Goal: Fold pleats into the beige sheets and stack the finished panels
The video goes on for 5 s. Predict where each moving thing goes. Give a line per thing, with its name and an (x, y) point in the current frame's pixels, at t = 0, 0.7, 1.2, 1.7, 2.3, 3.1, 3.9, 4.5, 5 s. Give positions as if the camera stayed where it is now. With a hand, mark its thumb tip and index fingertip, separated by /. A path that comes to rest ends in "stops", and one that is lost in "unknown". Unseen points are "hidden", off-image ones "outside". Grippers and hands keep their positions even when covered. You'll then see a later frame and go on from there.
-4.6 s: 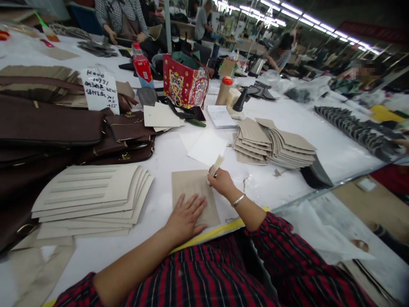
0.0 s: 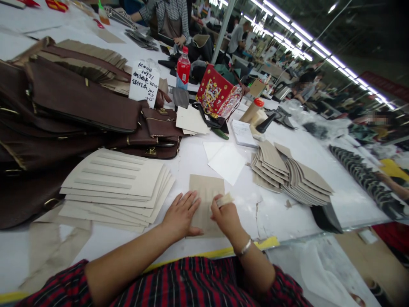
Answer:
flat cream creasing tool: (224, 200) (218, 222) (218, 208) (220, 201) (239, 205) (232, 183) (254, 208) (242, 204) (259, 200)
beige pleated panel: (206, 205) (207, 206) (206, 204) (205, 204) (205, 206) (203, 208) (206, 205) (207, 214) (246, 182)
left hand: (202, 234)/(200, 200) (191, 235)/(195, 198) (191, 235)/(193, 193) (189, 231)/(192, 190) (195, 221)/(198, 202) (197, 229)/(201, 208) (220, 204)/(220, 188) (200, 201)/(200, 188) (199, 222)/(209, 207)
right hand: (213, 201)/(211, 206) (204, 216)/(201, 218) (202, 208)/(199, 210) (201, 206)/(197, 212) (214, 213)/(213, 212) (232, 190)/(232, 194) (248, 212)/(242, 214) (241, 215)/(241, 216) unknown

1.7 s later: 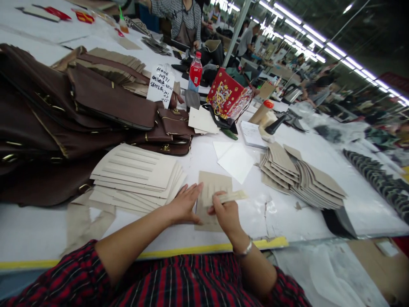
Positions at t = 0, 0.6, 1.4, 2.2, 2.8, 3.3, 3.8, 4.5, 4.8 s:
flat cream creasing tool: (229, 197) (248, 202) (241, 182) (263, 207) (250, 202) (267, 200) (281, 197) (285, 207) (285, 207)
beige pleated panel: (214, 200) (214, 202) (213, 204) (214, 202) (216, 211) (255, 182) (286, 159) stops
cream ribbed backing board: (134, 166) (134, 166) (134, 166) (134, 166) (134, 166) (134, 166) (134, 166) (134, 166) (144, 174)
left hand: (200, 224)/(203, 186) (206, 215)/(208, 197) (207, 222)/(211, 203) (229, 200)/(229, 185) (209, 197)/(210, 185) (210, 214)/(221, 200) (158, 192)/(160, 174) (112, 218)/(115, 218) (121, 214)/(117, 208)
right hand: (213, 200)/(208, 206) (225, 206)/(223, 206) (241, 187)/(241, 191) (257, 209)/(250, 211) (250, 212)/(249, 213) unknown

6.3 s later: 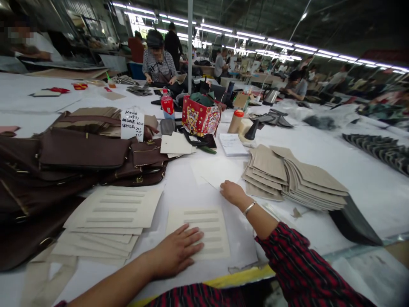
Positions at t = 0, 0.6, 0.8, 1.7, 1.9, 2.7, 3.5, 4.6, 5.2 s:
beige sheet with white back: (219, 175) (214, 196) (209, 199) (213, 206) (225, 219) (198, 223) (199, 230) stops
left hand: (191, 263)/(206, 247) (210, 212)/(209, 203) (214, 204)/(215, 206) (195, 219)/(184, 198) (215, 223)/(212, 200) (180, 234)/(177, 226) (182, 231)/(177, 229) unknown
right hand: (221, 190)/(222, 190) (218, 200)/(217, 206) (212, 208)/(211, 213) (226, 207)/(224, 212) (234, 215)/(230, 208) (230, 240)/(228, 245) (226, 247)/(230, 250) (224, 246)/(230, 250) (225, 246)/(228, 244)

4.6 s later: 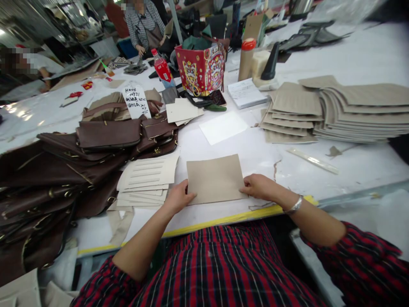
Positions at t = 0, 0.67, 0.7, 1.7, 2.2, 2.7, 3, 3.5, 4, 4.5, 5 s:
beige sheet with white back: (216, 179) (215, 179) (214, 178) (216, 179) (217, 178) (217, 178) (218, 178) (214, 181) (212, 183) (208, 182) (209, 183)
right hand: (241, 189)/(248, 192) (243, 189)/(246, 189) (243, 189)/(246, 189) (241, 172)/(240, 171) (239, 163)/(238, 163) (237, 162)/(235, 160) (239, 158)/(237, 149) (243, 207)/(233, 197) (238, 209)/(225, 201) (222, 202)/(217, 198) (221, 196)/(222, 190)

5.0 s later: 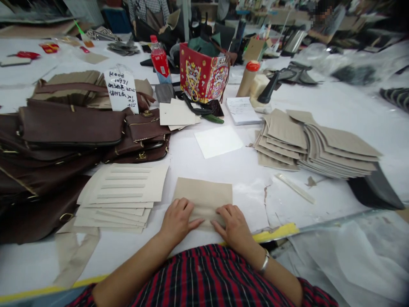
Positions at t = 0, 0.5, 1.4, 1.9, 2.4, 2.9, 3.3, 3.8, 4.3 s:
left hand: (203, 217)/(195, 210) (194, 204)/(191, 200) (199, 200)/(198, 195) (198, 198)/(197, 184) (189, 185)/(190, 181) (187, 182)/(189, 180) (188, 185)/(187, 185) (184, 184)/(187, 178) (201, 208)/(197, 187)
right hand: (214, 220)/(215, 213) (212, 211)/(214, 203) (214, 201)/(214, 195) (214, 196)/(214, 189) (204, 196)/(196, 188) (198, 197)/(191, 188) (197, 199)/(192, 187) (195, 197)/(191, 189) (235, 203)/(229, 190)

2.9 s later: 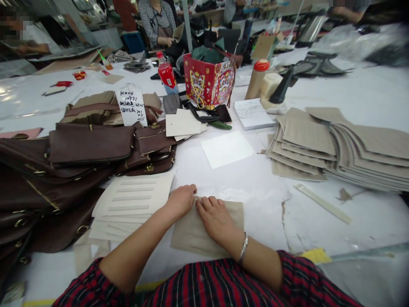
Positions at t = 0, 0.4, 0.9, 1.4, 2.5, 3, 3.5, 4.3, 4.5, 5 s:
flat cream creasing tool: (323, 203) (323, 203) (323, 203) (323, 203) (313, 197) (306, 199) (247, 196) (203, 216) (255, 275) (242, 189)
beige sheet with white back: (207, 227) (205, 227) (206, 228) (212, 227) (211, 224) (212, 222) (211, 221) (208, 222) (209, 224) (217, 220)
left hand: (191, 196)/(194, 194) (192, 199)/(192, 200) (188, 198)/(191, 192) (207, 225)/(202, 201) (209, 224)/(204, 201) (207, 218)/(201, 198) (204, 221)/(199, 201) (186, 218)/(190, 203) (191, 219)/(194, 203) (209, 214)/(206, 192)
right hand: (202, 213)/(195, 202) (202, 215)/(196, 202) (200, 213)/(195, 203) (244, 220)/(236, 205) (323, 208)/(318, 202) (318, 209)/(312, 201) (237, 198)/(239, 205) (191, 224)/(191, 229) (226, 269)/(224, 262) (231, 195)/(228, 192)

